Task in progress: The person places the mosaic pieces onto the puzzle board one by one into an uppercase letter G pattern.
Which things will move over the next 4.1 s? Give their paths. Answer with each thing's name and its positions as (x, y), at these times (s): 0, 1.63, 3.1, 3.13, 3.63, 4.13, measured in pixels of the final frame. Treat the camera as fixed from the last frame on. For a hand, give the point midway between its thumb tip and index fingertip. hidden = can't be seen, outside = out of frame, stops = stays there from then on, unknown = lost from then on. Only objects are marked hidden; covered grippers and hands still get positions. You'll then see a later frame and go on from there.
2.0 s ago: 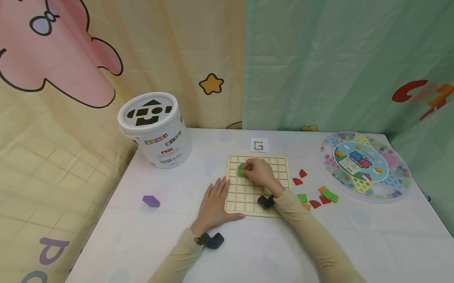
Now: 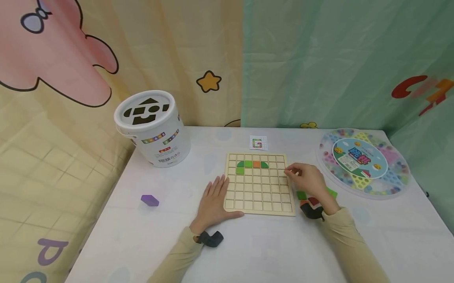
orange square tile: hidden hidden (310, 184) (310, 183) (308, 185) (289, 176)
right hand: (284, 173) (313, 187) (311, 186) (311, 186) (308, 186) (288, 177)

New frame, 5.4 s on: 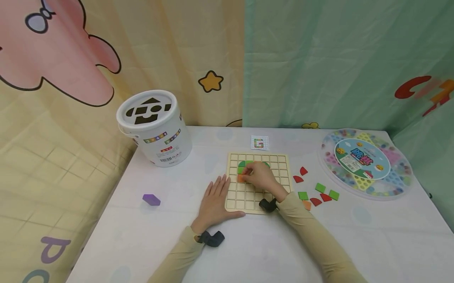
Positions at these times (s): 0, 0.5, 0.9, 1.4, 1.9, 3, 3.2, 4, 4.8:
right hand: (240, 178) (241, 177) (242, 177) (245, 179) (280, 173) (318, 194) (321, 197) (318, 190) (314, 185)

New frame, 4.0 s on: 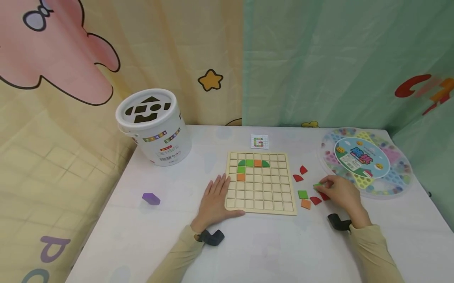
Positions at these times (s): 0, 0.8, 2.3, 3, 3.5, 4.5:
light green square tile: (318, 187) (314, 185) (241, 185) stops
right hand: (318, 188) (314, 184) (240, 184) (241, 184) (241, 185) (297, 173)

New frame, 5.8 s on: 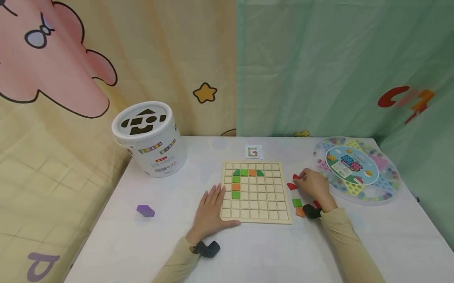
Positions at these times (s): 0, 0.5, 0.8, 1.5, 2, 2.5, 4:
red quarter-circle tile: (296, 177) (294, 178) (293, 178) (256, 188) (237, 201) stops
right hand: (298, 181) (297, 180) (295, 180) (257, 192) (238, 202) (235, 204) (246, 205)

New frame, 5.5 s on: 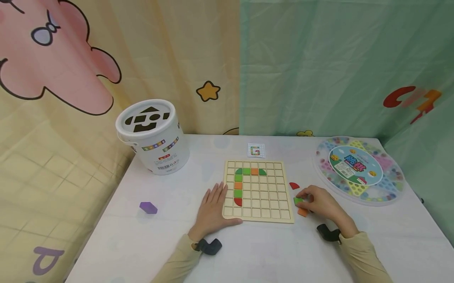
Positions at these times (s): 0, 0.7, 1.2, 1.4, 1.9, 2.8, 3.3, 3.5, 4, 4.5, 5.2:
light green square tile: (299, 201) (300, 201) (279, 198) (266, 200) (249, 203) stops
right hand: (297, 203) (298, 203) (278, 201) (265, 204) (248, 204) (246, 203) (249, 204) (255, 205) (294, 198) (307, 206) (301, 210)

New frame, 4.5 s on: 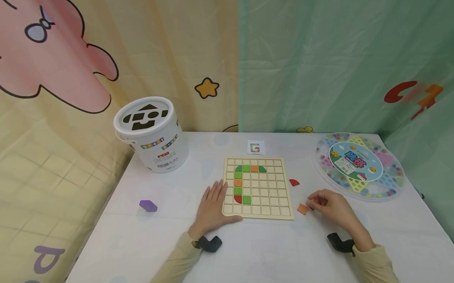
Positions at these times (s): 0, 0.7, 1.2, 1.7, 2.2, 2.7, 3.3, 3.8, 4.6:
orange square tile: (303, 209) (301, 206) (300, 200) (273, 196) (257, 199) stops
right hand: (307, 203) (301, 207) (297, 201) (272, 199) (255, 201) (255, 201) (256, 201) (256, 202) (269, 199)

